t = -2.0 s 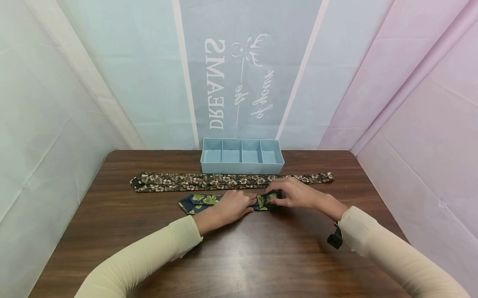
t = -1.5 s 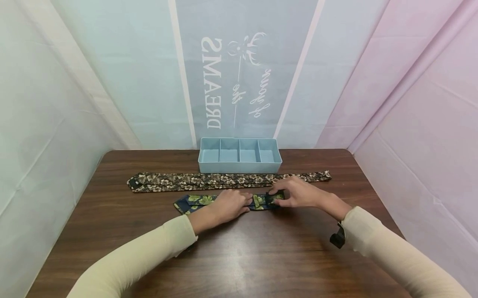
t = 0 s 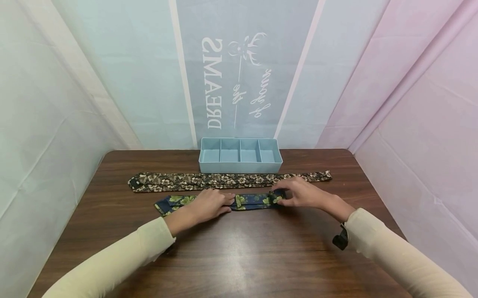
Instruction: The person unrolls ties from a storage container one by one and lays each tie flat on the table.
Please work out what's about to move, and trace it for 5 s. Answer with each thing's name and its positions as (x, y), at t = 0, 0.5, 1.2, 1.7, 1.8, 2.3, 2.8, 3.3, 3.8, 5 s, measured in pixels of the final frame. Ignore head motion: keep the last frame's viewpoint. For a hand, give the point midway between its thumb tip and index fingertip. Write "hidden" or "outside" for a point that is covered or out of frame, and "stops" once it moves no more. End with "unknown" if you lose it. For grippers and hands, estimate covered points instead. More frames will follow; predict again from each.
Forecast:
left hand: (236, 206) (232, 204) (233, 204) (250, 201) (253, 201) (255, 205) (252, 205) (247, 204) stops
right hand: (278, 199) (282, 198) (288, 197) (283, 198) (283, 198) (280, 195) (288, 196) (286, 196) (289, 195) (296, 193)

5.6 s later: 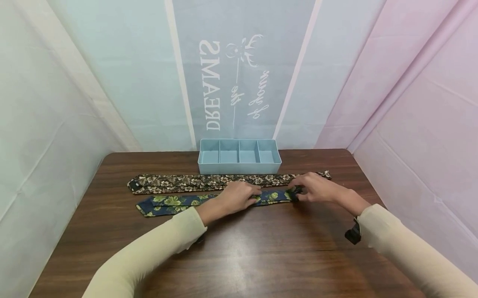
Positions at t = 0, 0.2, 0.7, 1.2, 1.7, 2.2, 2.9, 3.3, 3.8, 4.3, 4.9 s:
left hand: (264, 199) (270, 200) (272, 203) (270, 204) (268, 204) (267, 205) (261, 203) (261, 204) (275, 201) stops
right hand: (296, 193) (299, 194) (297, 195) (303, 194) (306, 195) (311, 194) (315, 192) (316, 194) (315, 194) (318, 193) (322, 193)

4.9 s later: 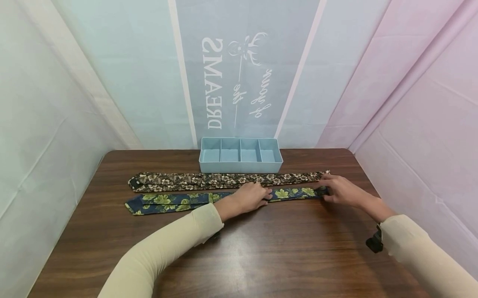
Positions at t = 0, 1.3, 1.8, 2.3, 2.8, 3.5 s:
right hand: (323, 193) (328, 192) (332, 191) (338, 192) stops

